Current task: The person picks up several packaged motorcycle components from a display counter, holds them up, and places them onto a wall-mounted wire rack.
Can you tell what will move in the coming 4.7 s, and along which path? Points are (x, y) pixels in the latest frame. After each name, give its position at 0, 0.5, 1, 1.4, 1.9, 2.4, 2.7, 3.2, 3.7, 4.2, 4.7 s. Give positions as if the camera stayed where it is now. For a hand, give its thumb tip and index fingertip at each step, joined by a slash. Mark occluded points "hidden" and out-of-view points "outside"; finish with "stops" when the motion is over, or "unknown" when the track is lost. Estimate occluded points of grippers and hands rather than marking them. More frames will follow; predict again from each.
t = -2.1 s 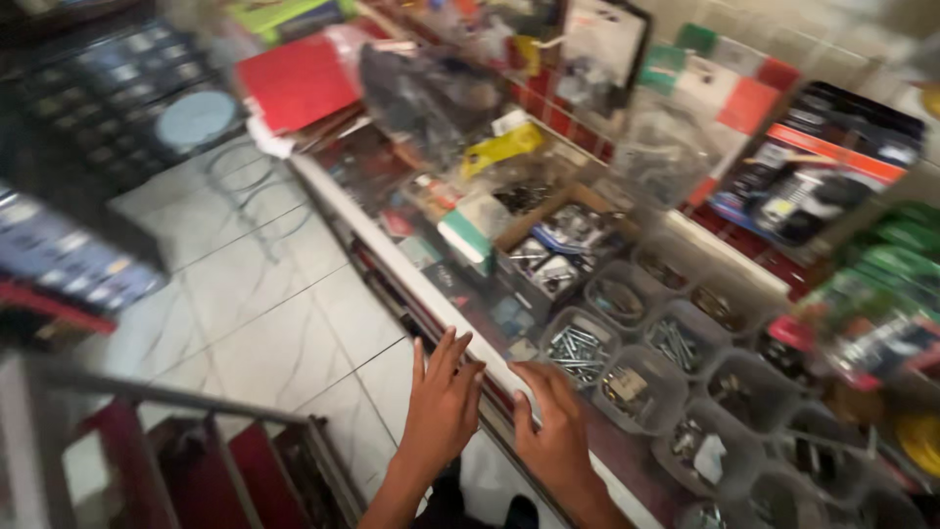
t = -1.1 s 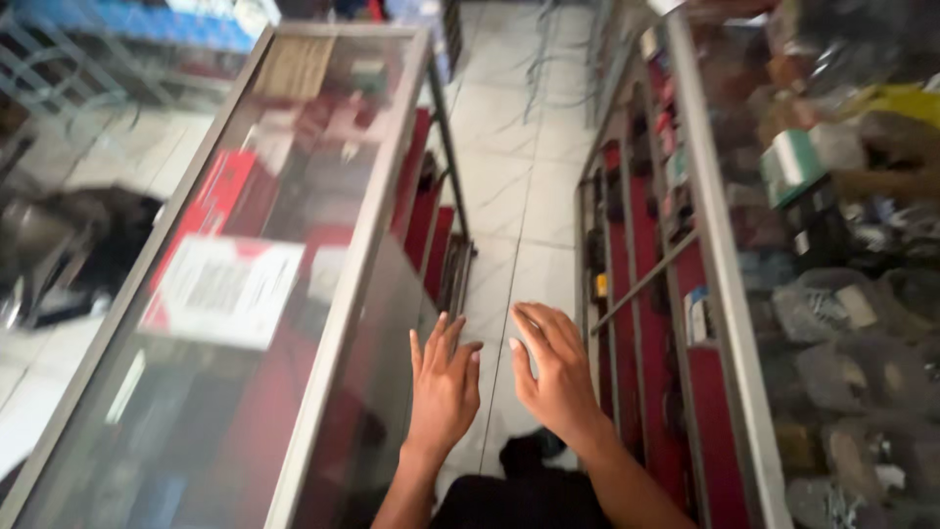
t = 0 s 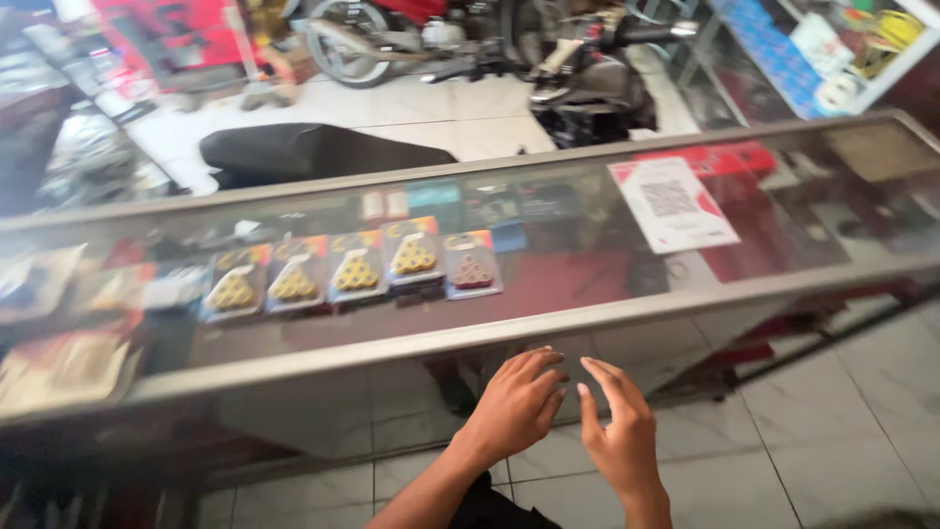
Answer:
left hand: (562, 396)/(563, 377) (472, 431)/(468, 413) (290, 476)/(284, 456) (128, 528)/(123, 506) outside outside outside outside outside outside outside
right hand: (582, 386)/(585, 359) (492, 420)/(486, 392) (302, 462)/(290, 433) outside/(109, 499) outside outside outside outside outside outside outside

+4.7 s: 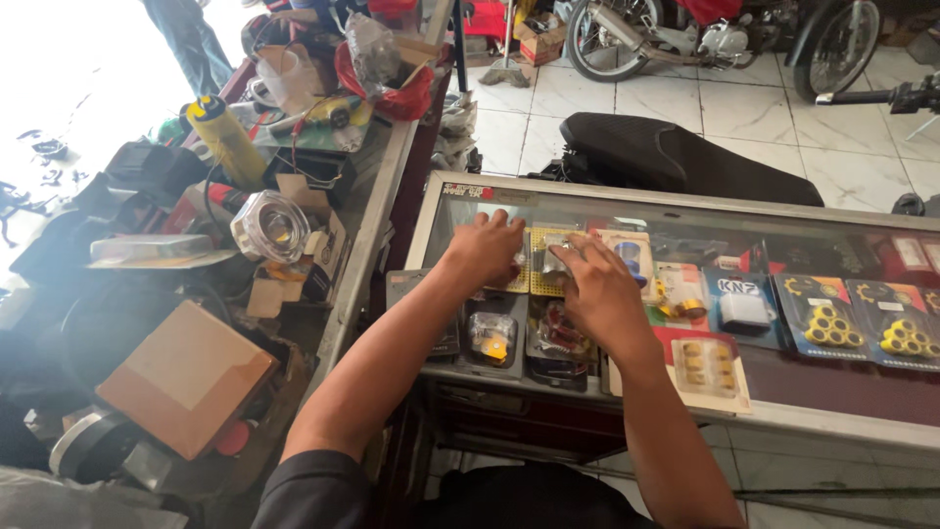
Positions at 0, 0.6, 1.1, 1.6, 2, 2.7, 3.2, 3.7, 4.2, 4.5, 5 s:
yellow FANOM blister pack with red part: (508, 262) (507, 251) (552, 248) (586, 292) (620, 333) (781, 421) outside outside outside outside outside
left hand: (513, 277)/(515, 228) (509, 265)/(510, 213) (530, 279)/(551, 216) (587, 348)/(554, 274) (613, 373)/(597, 334) (746, 456)/(745, 375) outside outside outside outside outside
right hand: (562, 280)/(555, 247) (554, 279)/(560, 247) (550, 276)/(578, 227) (595, 328)/(611, 276) (623, 386)/(645, 322) (764, 470)/(841, 416) outside outside outside outside outside

